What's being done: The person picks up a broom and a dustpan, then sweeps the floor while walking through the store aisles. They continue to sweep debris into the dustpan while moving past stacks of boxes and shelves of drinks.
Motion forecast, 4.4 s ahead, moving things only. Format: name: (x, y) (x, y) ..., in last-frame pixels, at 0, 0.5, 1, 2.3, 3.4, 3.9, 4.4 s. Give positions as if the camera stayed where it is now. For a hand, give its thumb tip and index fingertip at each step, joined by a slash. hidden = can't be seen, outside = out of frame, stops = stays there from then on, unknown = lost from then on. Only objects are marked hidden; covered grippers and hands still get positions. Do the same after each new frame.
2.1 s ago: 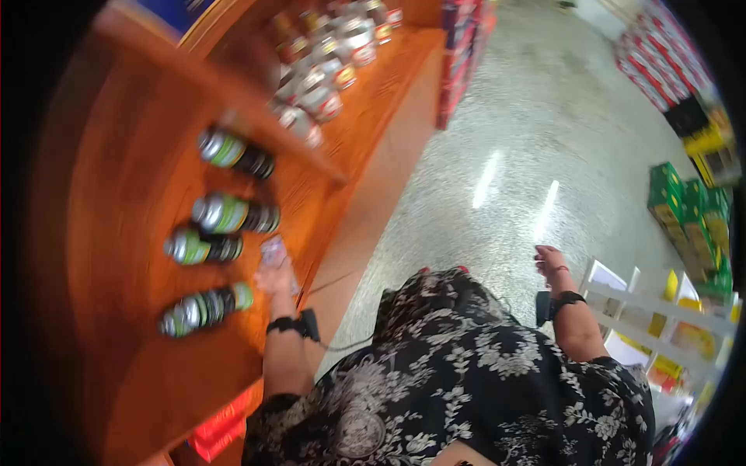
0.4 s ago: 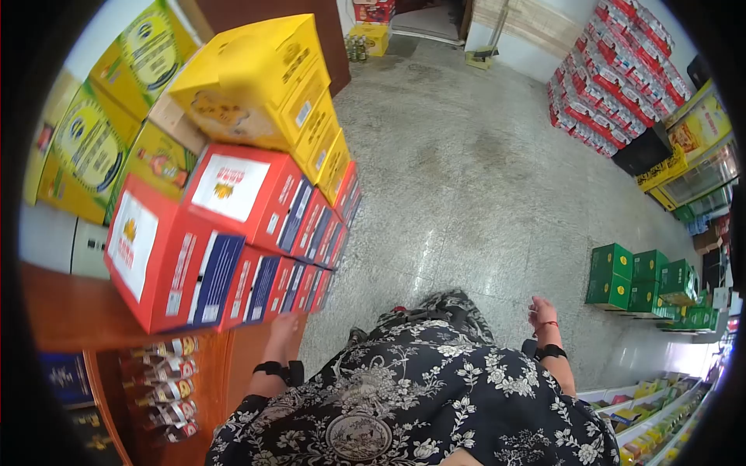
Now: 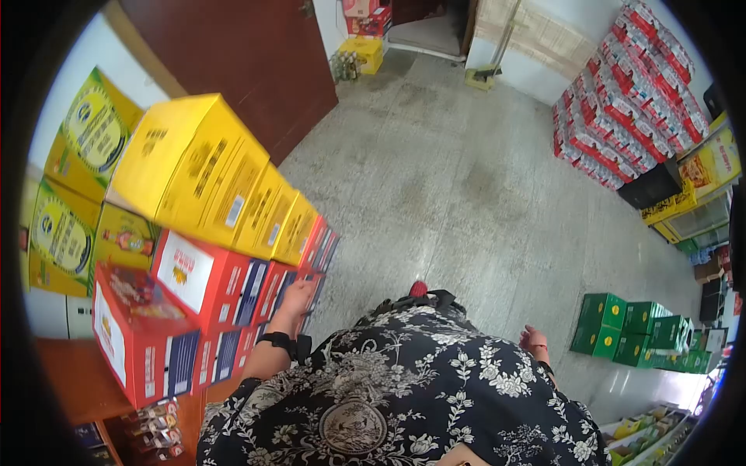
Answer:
long-handled pale green broom: (497, 55) (497, 55) (497, 55) (497, 55) (528, 4) (531, 15) (537, 24)
long-handled pale green dustpan: (479, 79) (479, 79) (479, 79) (484, 59) (484, 70) (478, 85) (475, 85)
left hand: (311, 283)/(314, 285) (358, 183)/(359, 185) (410, 87)/(410, 91) (519, 11)/(518, 15) (527, 23)/(526, 26) (527, 41)/(525, 43) (533, 48)/(530, 49)
right hand: (527, 325)/(524, 328) (541, 192)/(539, 197) (572, 149)/(571, 153) (535, 3)/(534, 6) (533, 3)/(533, 8) (544, 15)/(543, 17) (556, 28)/(554, 29)

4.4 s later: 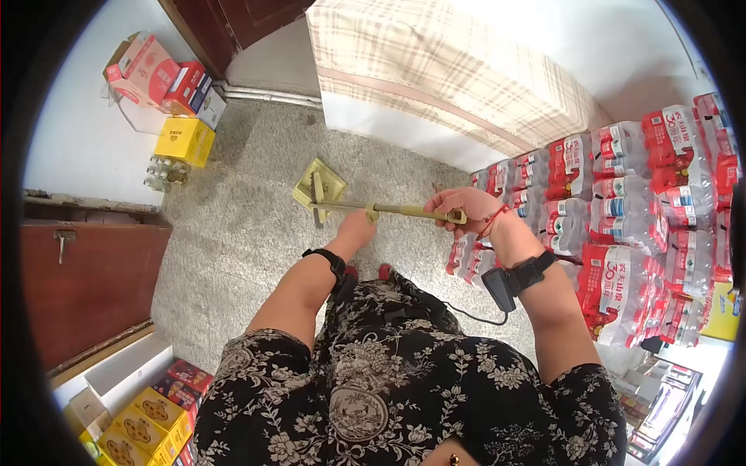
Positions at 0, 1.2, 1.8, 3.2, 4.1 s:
long-handled pale green broom: (367, 209) (484, 199) (387, 229) (322, 150) (254, 120)
long-handled pale green dustpan: (322, 188) (350, 230) (340, 230) (288, 203) (272, 185)
left hand: (372, 225)/(368, 222) (351, 274)/(345, 270) (319, 267)/(315, 262) (231, 206)/(228, 203) (194, 174)/(195, 174)
right hand: (440, 213)/(432, 213) (495, 235)/(493, 230) (450, 261)/(442, 248) (356, 182)/(356, 166) (282, 135)/(293, 129)

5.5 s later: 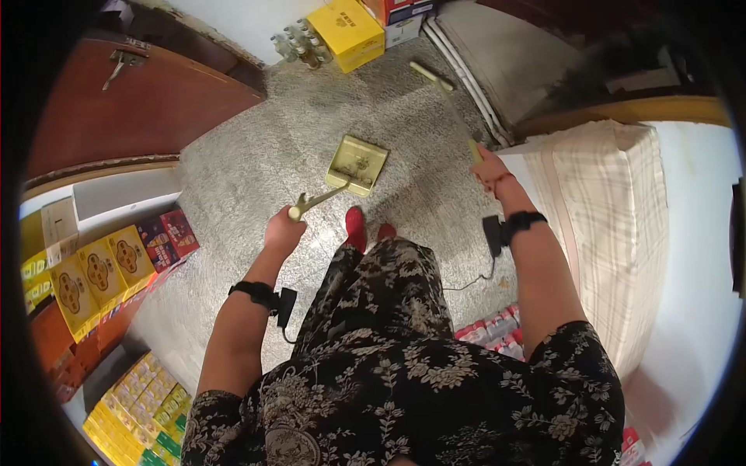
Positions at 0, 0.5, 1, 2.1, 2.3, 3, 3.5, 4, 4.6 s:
long-handled pale green broom: (450, 105) (367, 198) (376, 127) (216, 237) (206, 281) (165, 239) (169, 296) (158, 287) (181, 353)
long-handled pale green dustpan: (354, 168) (330, 191) (308, 207) (201, 307) (197, 313) (184, 310) (165, 303) (168, 331) (175, 345)
left hand: (302, 224)/(296, 215) (284, 244)/(280, 236) (272, 266)/(266, 259) (206, 340)/(204, 335) (204, 345)/(202, 340) (191, 342)/(190, 339) (173, 335)/(172, 331) (174, 356)/(174, 352) (180, 366)/(179, 362)
right hand: (472, 173)/(472, 148) (427, 249)/(413, 219) (408, 188)/(405, 162) (244, 276)/(246, 252) (245, 314)/(241, 292) (187, 264)/(188, 243) (186, 311)/(183, 295) (180, 317)/(177, 298) (205, 385)/(202, 368)

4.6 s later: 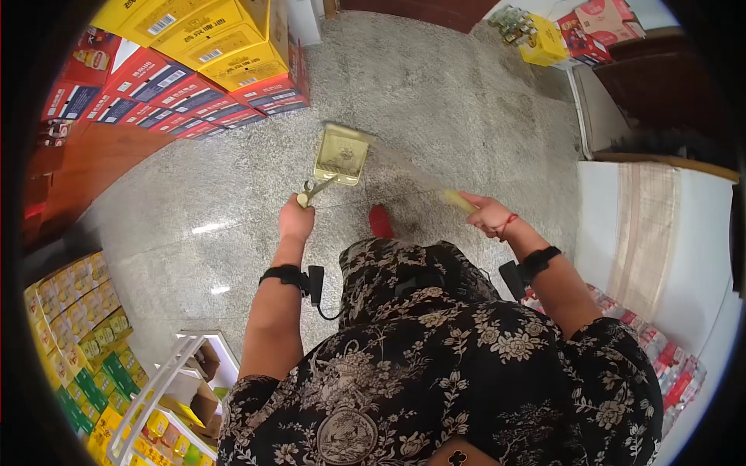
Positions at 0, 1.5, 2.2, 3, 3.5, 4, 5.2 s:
long-handled pale green broom: (396, 161) (359, 187) (187, 223) (136, 212) (116, 212) (104, 258) (76, 232)
long-handled pale green dustpan: (340, 157) (264, 240) (166, 234) (125, 226) (108, 251) (103, 259) (83, 263)
left hand: (308, 207)/(303, 203) (233, 278)/(230, 270) (160, 265)/(159, 260) (120, 259)/(120, 256) (107, 278)/(107, 276) (103, 284)/(103, 280) (86, 289)/(86, 287)
right hand: (469, 224)/(457, 196) (370, 237)/(384, 216) (222, 268)/(231, 238) (150, 249)/(156, 227) (127, 248)/(131, 230) (112, 279)/(115, 264) (80, 246)/(83, 233)

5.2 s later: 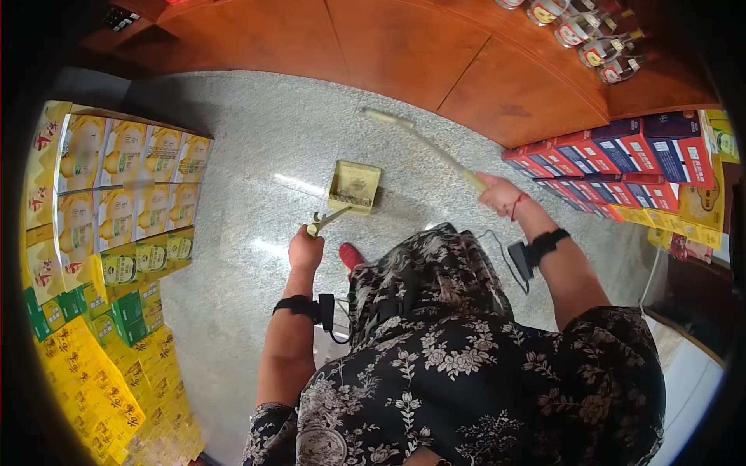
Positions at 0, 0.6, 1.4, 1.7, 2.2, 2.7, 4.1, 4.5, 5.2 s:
long-handled pale green broom: (427, 142) (303, 208) (275, 134) (224, 158) (205, 123) (161, 199) (139, 197) (150, 259) (198, 289)
long-handled pale green dustpan: (352, 190) (268, 212) (233, 178) (216, 175) (176, 199) (156, 211) (135, 234) (139, 261) (160, 291)
left hand: (317, 239)/(311, 232) (245, 252)/(242, 246) (204, 224)/(203, 220) (193, 221)/(192, 217) (158, 244)/(157, 241) (145, 249)/(144, 247) (127, 267)/(127, 263) (130, 284)/(130, 278) (141, 307)/(140, 300)
right hand: (477, 199)/(471, 175) (351, 247)/(345, 222) (298, 181)/(296, 157) (262, 172)/(266, 157) (212, 159)/(217, 142) (180, 218)/(183, 200) (146, 232)/(153, 213) (160, 299)/(164, 280) (199, 317)/(207, 303)

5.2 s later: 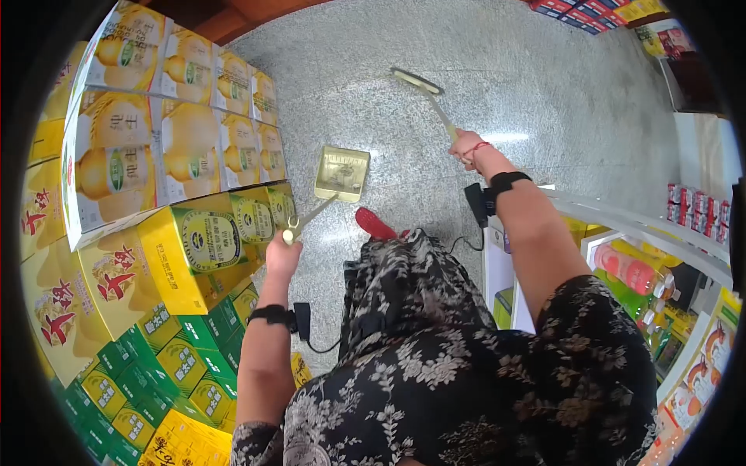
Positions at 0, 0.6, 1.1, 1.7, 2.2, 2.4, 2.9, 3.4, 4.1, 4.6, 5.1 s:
long-handled pale green broom: (436, 107) (405, 208) (470, 219) (425, 310) (482, 304) (461, 325) (441, 344) (358, 382) (300, 377) (263, 391) (270, 376)
long-handled pale green dustpan: (340, 177) (377, 201) (380, 264) (373, 297) (415, 332) (423, 336) (394, 352) (335, 375) (283, 398) (280, 398) (287, 397)
left hand: (298, 243)/(290, 234) (332, 254)/(324, 247) (333, 306)/(328, 296) (339, 327)/(335, 317) (379, 358)/(374, 348) (391, 364)/(386, 355) (364, 381)/(357, 373) (318, 397)/(313, 390) (284, 419)/(279, 414) (289, 424)/(286, 421) (301, 429)/(297, 426)
right hand: (451, 152)/(449, 133) (449, 259)/(439, 233) (473, 274)/(479, 249) (463, 369)/(466, 343) (480, 351)/(487, 329) (465, 374)/(471, 353) (465, 385)/(468, 362) (397, 411)/(392, 391) (334, 404)/(330, 385) (301, 406)/(290, 390) (305, 391)/(298, 381)

